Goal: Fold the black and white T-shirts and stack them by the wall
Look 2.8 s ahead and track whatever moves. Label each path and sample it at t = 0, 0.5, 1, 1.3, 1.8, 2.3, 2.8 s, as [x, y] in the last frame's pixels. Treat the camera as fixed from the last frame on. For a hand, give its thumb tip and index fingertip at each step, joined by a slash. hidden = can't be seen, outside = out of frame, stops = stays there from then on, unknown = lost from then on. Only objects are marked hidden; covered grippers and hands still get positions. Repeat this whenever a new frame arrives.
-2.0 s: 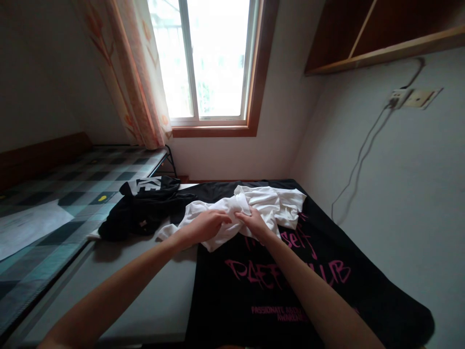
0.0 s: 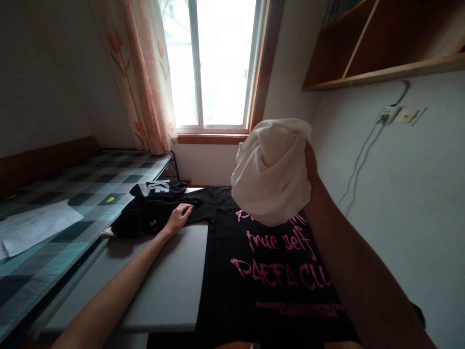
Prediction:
white T-shirt: [254, 231] [269, 244] [269, 246] [271, 240] [279, 234] [272, 237] [273, 236]
left hand: [193, 207]/[194, 208] [212, 202]/[214, 199] [233, 203]/[233, 196] [223, 193]/[222, 194] [203, 187]/[204, 188] [214, 222]/[213, 217] [220, 219]/[220, 209]

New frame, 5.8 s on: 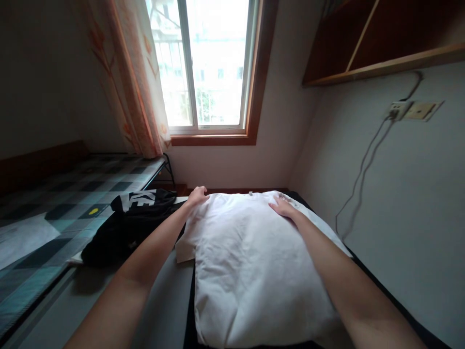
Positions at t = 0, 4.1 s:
white T-shirt: [258, 262] [269, 267]
left hand: [208, 197]/[208, 193] [205, 276]/[199, 279]

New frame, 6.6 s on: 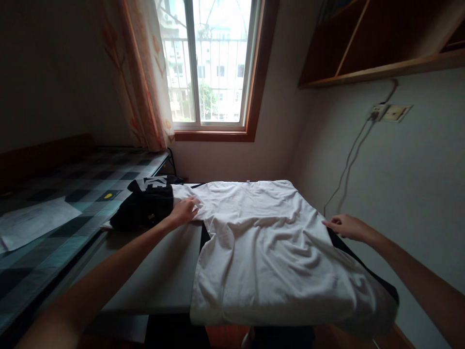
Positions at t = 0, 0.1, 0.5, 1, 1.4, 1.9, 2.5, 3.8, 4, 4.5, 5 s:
white T-shirt: [272, 250] [274, 251] [270, 245] [264, 239] [262, 236] [261, 237] [261, 239] [266, 241] [268, 244] stops
left hand: [200, 211]/[202, 206] [197, 206]/[199, 203] [191, 192]/[185, 193] [197, 190]/[195, 190] [198, 185]/[197, 186] [197, 184]/[195, 185] [198, 184]/[198, 184] [203, 223]/[208, 223] [204, 222]/[206, 226] [203, 218]/[200, 218] [199, 230]/[196, 226]

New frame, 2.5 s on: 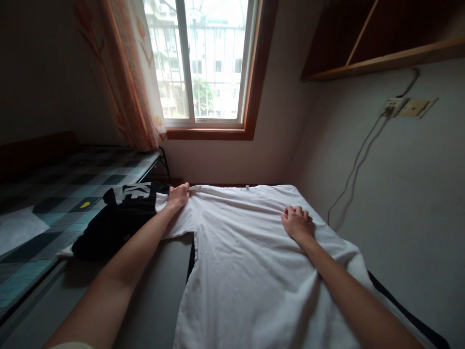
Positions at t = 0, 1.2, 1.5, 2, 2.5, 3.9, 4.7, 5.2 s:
white T-shirt: [263, 260] [277, 293] [279, 297] [285, 315] [280, 306] [282, 303] stops
black T-shirt with white logo: [135, 193] [135, 193] [135, 193] [135, 193] [135, 193] [126, 194] [230, 167] [242, 219]
left hand: [189, 191]/[189, 191] [191, 246]/[199, 245] [192, 244]/[196, 248] [190, 242]/[188, 239] [186, 257]/[183, 249] [97, 179]/[96, 181] [252, 97]/[241, 103] [218, 234]/[219, 219]
right hand: [284, 214]/[286, 214] [337, 256]/[354, 271] unknown

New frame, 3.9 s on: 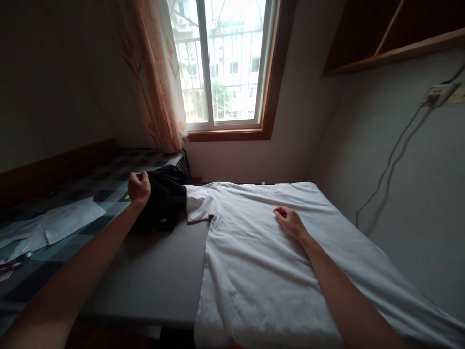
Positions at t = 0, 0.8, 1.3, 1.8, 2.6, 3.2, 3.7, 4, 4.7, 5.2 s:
black T-shirt with white logo: [163, 186] [250, 161] [260, 212] [263, 212] [272, 210] [262, 220] [273, 218] [255, 219] [243, 217] [242, 220]
left hand: [146, 173]/[144, 175] [268, 107]/[260, 110] [239, 221]/[239, 209] [244, 228]/[244, 216] [244, 189]/[246, 181] [258, 209]/[249, 198] [235, 203]/[237, 201] [216, 203]/[214, 202] [204, 191]/[206, 190] [218, 195]/[216, 192]
right hand: [276, 212]/[274, 213] [290, 203]/[274, 195] [283, 200]/[281, 199] [283, 201]/[281, 201] [296, 206]/[299, 201] [270, 213]/[266, 216] [336, 199]/[324, 203] [328, 201]/[324, 207] [305, 197]/[299, 210] [273, 218]/[286, 231]

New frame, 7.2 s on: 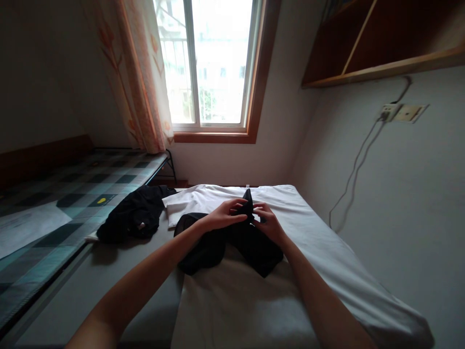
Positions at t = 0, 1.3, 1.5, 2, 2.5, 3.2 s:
black T-shirt with white logo: [229, 237] [233, 227] [233, 226] [233, 229] [229, 224] [231, 226]
left hand: [246, 217]/[250, 203] [200, 207]/[201, 201] [201, 208]/[201, 204] [190, 204]/[190, 205] [202, 201]/[204, 195] [225, 201]/[230, 190]
right hand: [250, 219]/[248, 210] [268, 209]/[276, 201] [270, 209]/[275, 203] [281, 200]/[286, 205] [266, 203]/[270, 206] [255, 211]/[253, 204]

